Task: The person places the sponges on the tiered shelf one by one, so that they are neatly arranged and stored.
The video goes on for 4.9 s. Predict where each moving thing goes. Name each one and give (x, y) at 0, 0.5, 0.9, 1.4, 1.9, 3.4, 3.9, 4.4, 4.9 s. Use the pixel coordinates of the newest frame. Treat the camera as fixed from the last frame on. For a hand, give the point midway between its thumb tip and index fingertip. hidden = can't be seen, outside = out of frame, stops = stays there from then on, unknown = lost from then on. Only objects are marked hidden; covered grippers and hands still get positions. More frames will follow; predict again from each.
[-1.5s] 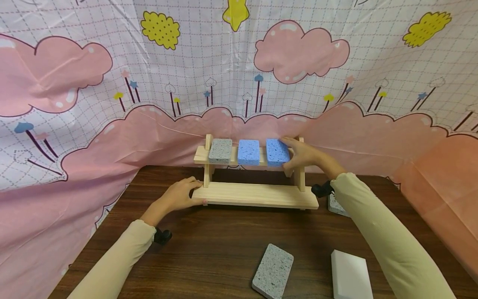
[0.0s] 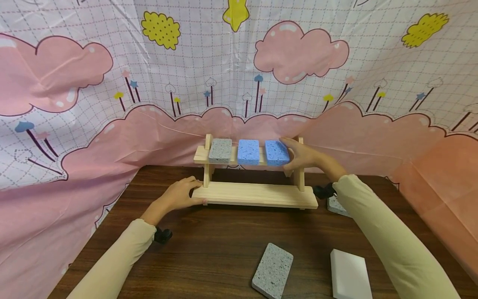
gray speckled sponge: (273, 271) (273, 271) (273, 271) (273, 271) (273, 271) (273, 271) (271, 270) (271, 265) (269, 260)
right hand: (283, 153) (283, 154) (284, 160) (284, 175) (283, 189) (273, 258) (275, 265) (272, 260) (272, 256)

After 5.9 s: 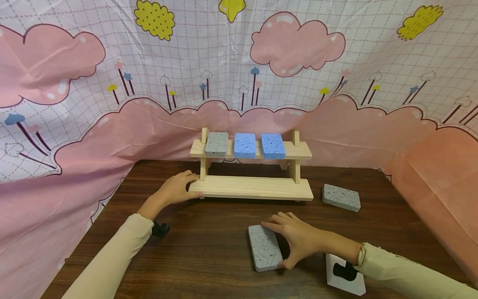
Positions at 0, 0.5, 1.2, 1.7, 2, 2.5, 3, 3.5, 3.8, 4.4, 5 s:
gray speckled sponge: (265, 248) (263, 241) (263, 233) (259, 226) (257, 221) (252, 211) (245, 201) (239, 193) (236, 189) (231, 183) (225, 181)
right hand: (271, 241) (269, 235) (269, 228) (267, 221) (264, 216) (260, 208) (253, 199) (247, 191) (244, 186) (239, 181) (233, 179)

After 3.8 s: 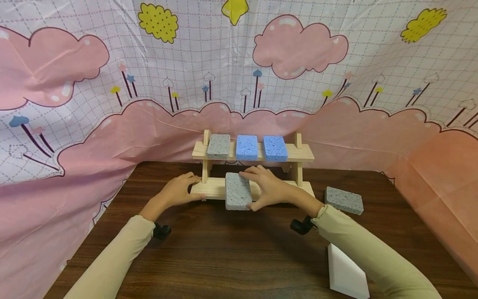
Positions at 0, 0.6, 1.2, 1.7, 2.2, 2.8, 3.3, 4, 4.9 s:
gray speckled sponge: (238, 191) (233, 185) (227, 183) (224, 184) (222, 183) stops
right hand: (246, 188) (241, 183) (235, 181) (232, 181) (230, 181) stops

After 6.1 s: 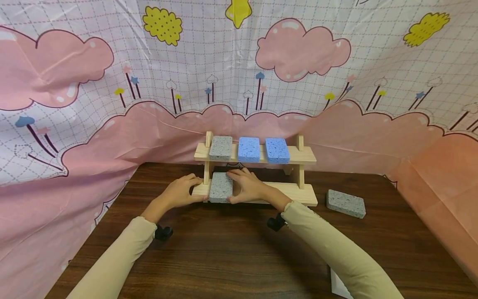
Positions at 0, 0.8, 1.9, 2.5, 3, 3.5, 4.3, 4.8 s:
white sponge: (340, 286) (340, 286) (340, 286) (340, 286) (340, 286) (340, 286) (359, 279) (351, 268)
right hand: (230, 185) (233, 185) (259, 198) (283, 214) (306, 233) (323, 252) (334, 265) (328, 260)

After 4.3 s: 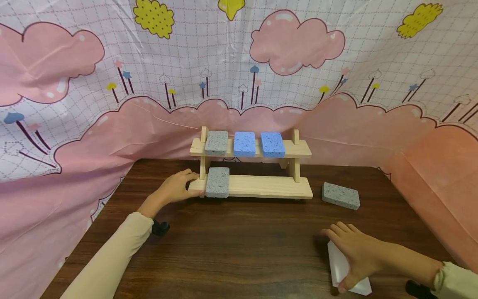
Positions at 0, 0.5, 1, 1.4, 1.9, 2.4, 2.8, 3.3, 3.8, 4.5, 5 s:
white sponge: (347, 267) (340, 258) (329, 250) (321, 245) (311, 236) (299, 224) (287, 213) (274, 199) (266, 188) (256, 185) (249, 184)
right hand: (328, 257) (323, 251) (316, 247) (309, 241) (300, 231) (290, 220) (277, 210) (266, 196) (259, 184) (249, 182) (243, 181)

